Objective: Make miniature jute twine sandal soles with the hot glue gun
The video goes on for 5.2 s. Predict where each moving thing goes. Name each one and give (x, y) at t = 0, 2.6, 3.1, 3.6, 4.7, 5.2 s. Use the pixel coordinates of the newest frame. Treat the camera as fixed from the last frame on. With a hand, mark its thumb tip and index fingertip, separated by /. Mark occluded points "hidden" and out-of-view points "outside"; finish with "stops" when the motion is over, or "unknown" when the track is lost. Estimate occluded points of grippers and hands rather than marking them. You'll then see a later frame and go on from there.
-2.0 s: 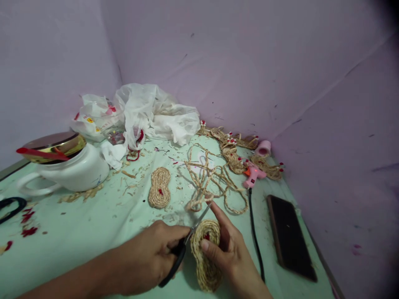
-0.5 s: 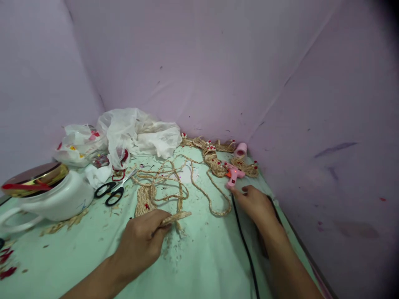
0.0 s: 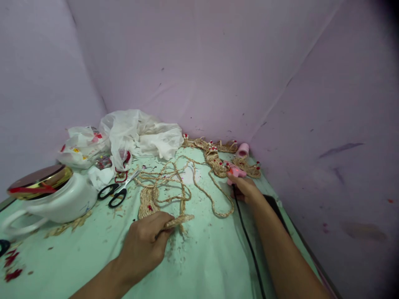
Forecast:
coiled jute sole with dark center: (175, 222) (175, 229) (176, 231) (178, 230) (175, 227) (172, 236)
pink hot glue gun: (235, 173) (238, 241) (237, 240) (239, 244) (247, 225) (228, 187)
left hand: (170, 227)/(174, 230) (170, 233)/(177, 236) (171, 234)/(177, 236) (167, 235)/(178, 229) (170, 235)/(176, 233) (170, 242)/(162, 256)
right hand: (228, 178)/(228, 178) (246, 260)/(231, 247) (247, 258)/(231, 245) (247, 261)/(231, 250) (254, 228)/(240, 239) (231, 190)/(230, 191)

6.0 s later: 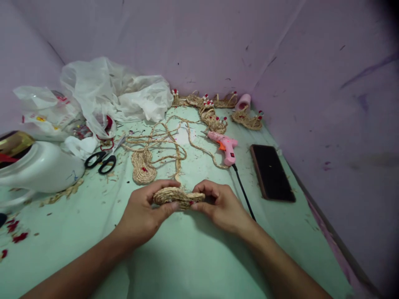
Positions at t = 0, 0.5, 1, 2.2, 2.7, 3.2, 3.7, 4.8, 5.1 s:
coiled jute sole with dark center: (178, 197) (183, 202) (184, 205) (154, 186) (159, 181) (164, 188) (170, 202) (172, 200) (166, 194)
left hand: (176, 202)/(176, 186) (178, 208)/(180, 207) (176, 209)/(178, 210) (152, 191)/(154, 177) (158, 184)/(160, 168) (162, 191)/(163, 182) (163, 188)/(174, 188) (172, 210)/(179, 194) (163, 202)/(174, 193)
right hand: (191, 205)/(192, 200) (197, 207)/(196, 206) (199, 209)/(196, 210) (199, 198)/(199, 201) (195, 206)/(191, 209) (209, 183)/(208, 178) (188, 197)/(185, 196) (181, 198)/(175, 194) (226, 153)/(231, 154)

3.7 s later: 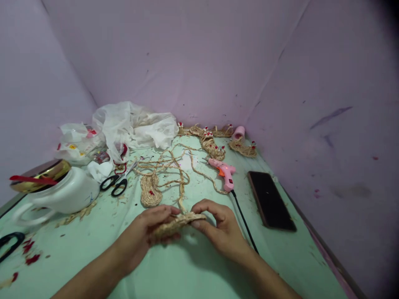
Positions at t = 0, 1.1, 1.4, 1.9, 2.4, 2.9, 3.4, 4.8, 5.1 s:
coiled jute sole with dark center: (176, 224) (178, 223) (173, 216) (166, 205) (170, 206) (172, 208) (173, 207) stops
pink hot glue gun: (225, 171) (225, 171) (225, 171) (237, 168) (230, 211) (225, 215) (227, 215) (223, 215) (227, 210)
left hand: (171, 211)/(179, 211) (178, 232)/(185, 216) (170, 225)/(180, 215) (162, 212)/(168, 205) (163, 214)/(172, 206) stops
right hand: (192, 220)/(190, 219) (185, 221)/(181, 218) (225, 180)/(231, 180) (229, 182)/(232, 179) (232, 227)/(224, 222) (229, 235)/(224, 219) (233, 232)/(228, 221) (229, 234)/(225, 221) (232, 227)/(228, 213)

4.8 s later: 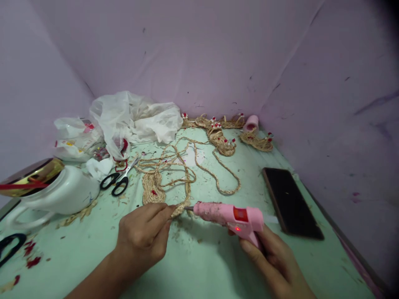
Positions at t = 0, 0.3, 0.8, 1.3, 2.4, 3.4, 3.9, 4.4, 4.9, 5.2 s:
coiled jute sole with dark center: (176, 212) (178, 210) (179, 214) (178, 216) (200, 225) (208, 220) (204, 220) (205, 226) (212, 216) (206, 220)
coiled jute sole with red spot: (153, 189) (153, 189) (153, 189) (153, 189) (150, 196) (167, 196) (186, 227) (185, 229) (183, 224) (182, 224)
pink hot glue gun: (233, 218) (238, 212) (261, 151) hidden (245, 151) stops
left hand: (168, 220)/(178, 212) (168, 220)/(177, 211) (168, 222)/(176, 215) (168, 226)/(179, 218) (140, 197)/(154, 191) (168, 214)/(163, 200) (189, 233)/(183, 214) (188, 232)/(183, 220) (186, 228)/(180, 218) (186, 228)/(181, 215)
right hand: (243, 245)/(237, 228) (247, 237)/(241, 219) (262, 152)/(258, 154) unknown

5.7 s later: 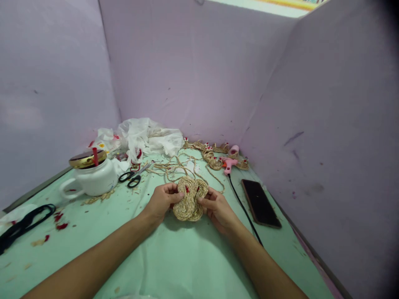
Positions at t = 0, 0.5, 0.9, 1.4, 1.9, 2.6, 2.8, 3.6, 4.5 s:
coiled jute sole with dark center: (199, 198) (189, 190) (199, 195) (189, 200) (185, 202) stops
coiled jute sole with red spot: (185, 199) (187, 195) (198, 198) (202, 202) (200, 204) stops
left hand: (189, 195)/(184, 193) (187, 196)/(185, 189) (190, 191)/(193, 194) (154, 160)/(157, 156) (151, 162)/(164, 168) unknown
right hand: (196, 199)/(196, 189) (201, 194)/(197, 184) stops

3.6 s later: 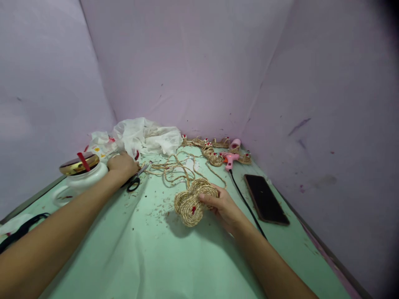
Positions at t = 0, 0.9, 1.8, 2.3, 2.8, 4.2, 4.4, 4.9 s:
coiled jute sole with dark center: (183, 201) (180, 201) (182, 188) (193, 199) (201, 191) stops
coiled jute sole with red spot: (198, 204) (196, 204) (202, 190) (196, 193) (180, 189) stops
left hand: (137, 162)/(129, 160) (173, 180)/(177, 180) (182, 192)/(178, 194) (193, 199)/(187, 203) (179, 193)/(172, 198) stops
right hand: (199, 195)/(199, 189) (198, 196)/(197, 189) (205, 186)/(207, 190) (198, 190)/(198, 192) (204, 193)/(212, 167) (204, 198)/(201, 178) (206, 204)/(200, 178) (210, 205)/(199, 178)

